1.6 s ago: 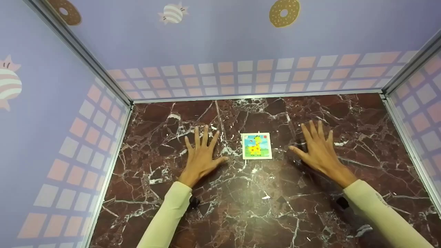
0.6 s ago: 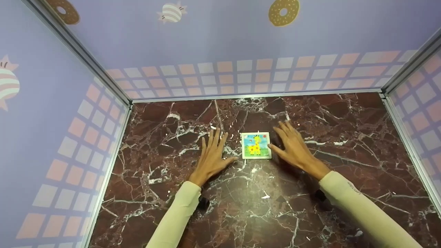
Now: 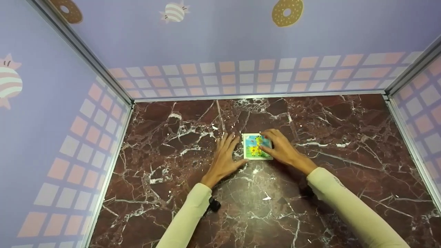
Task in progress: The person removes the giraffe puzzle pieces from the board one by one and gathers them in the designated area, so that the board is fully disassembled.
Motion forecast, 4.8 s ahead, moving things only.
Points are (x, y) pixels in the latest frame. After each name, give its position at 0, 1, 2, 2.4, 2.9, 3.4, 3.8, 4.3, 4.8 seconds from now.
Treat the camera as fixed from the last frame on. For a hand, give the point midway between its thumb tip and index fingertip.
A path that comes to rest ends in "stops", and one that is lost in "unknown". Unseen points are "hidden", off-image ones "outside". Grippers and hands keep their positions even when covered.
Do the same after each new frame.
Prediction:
light blue corner puzzle piece with cloud: (249, 140) (249, 140) (249, 140) (250, 140) (250, 137) (266, 138) (276, 136) stops
right hand: (258, 138) (247, 139) (247, 138) (247, 137) (250, 132) (268, 131) (276, 130) stops

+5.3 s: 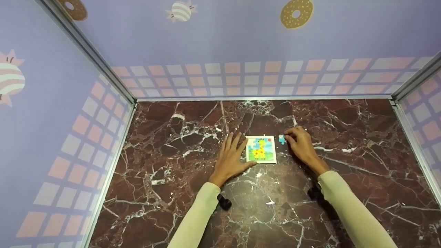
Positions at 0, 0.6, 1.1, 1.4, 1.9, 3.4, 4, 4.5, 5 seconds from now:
right hand: (282, 132) (267, 138) (260, 140) (258, 142) (257, 141) stops

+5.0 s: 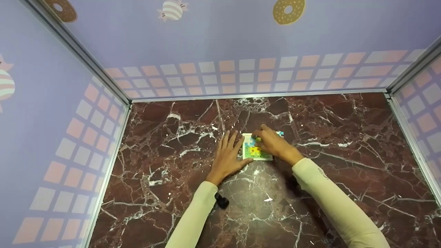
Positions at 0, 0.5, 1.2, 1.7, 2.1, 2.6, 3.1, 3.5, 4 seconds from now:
puzzle piece with giraffe head: (256, 139) (255, 139) (256, 138) (273, 134) (284, 138) (289, 135) stops
right hand: (250, 138) (252, 137) (257, 134) (272, 131) (282, 132) (289, 131) stops

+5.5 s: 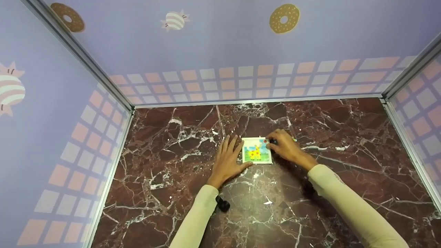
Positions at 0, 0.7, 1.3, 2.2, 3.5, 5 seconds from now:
blue corner puzzle piece with red sun: (264, 143) (264, 142) (264, 142) (289, 138) (302, 140) (301, 140)
right hand: (264, 140) (261, 142) (262, 138) (289, 133) (300, 133) (264, 145)

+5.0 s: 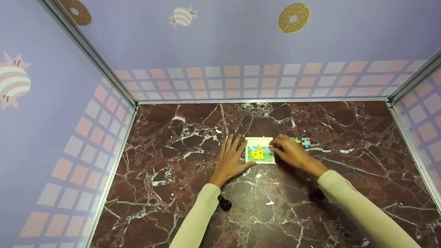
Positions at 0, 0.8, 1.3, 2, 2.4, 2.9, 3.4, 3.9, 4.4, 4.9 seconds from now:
blue and green edge puzzle piece: (252, 150) (252, 150) (252, 150) (252, 150) (252, 150) (252, 150) (258, 148) (272, 148) (281, 150) (283, 150)
right hand: (267, 145) (255, 149) (251, 148) (252, 148) (251, 148) (252, 147) (259, 145) (274, 144) (282, 145) (283, 144)

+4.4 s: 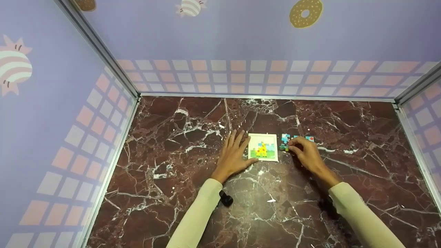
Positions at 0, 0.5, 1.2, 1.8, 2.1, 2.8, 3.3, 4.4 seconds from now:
right hand: (286, 143) (286, 142) (286, 141) (274, 144) (266, 145) (260, 145) stops

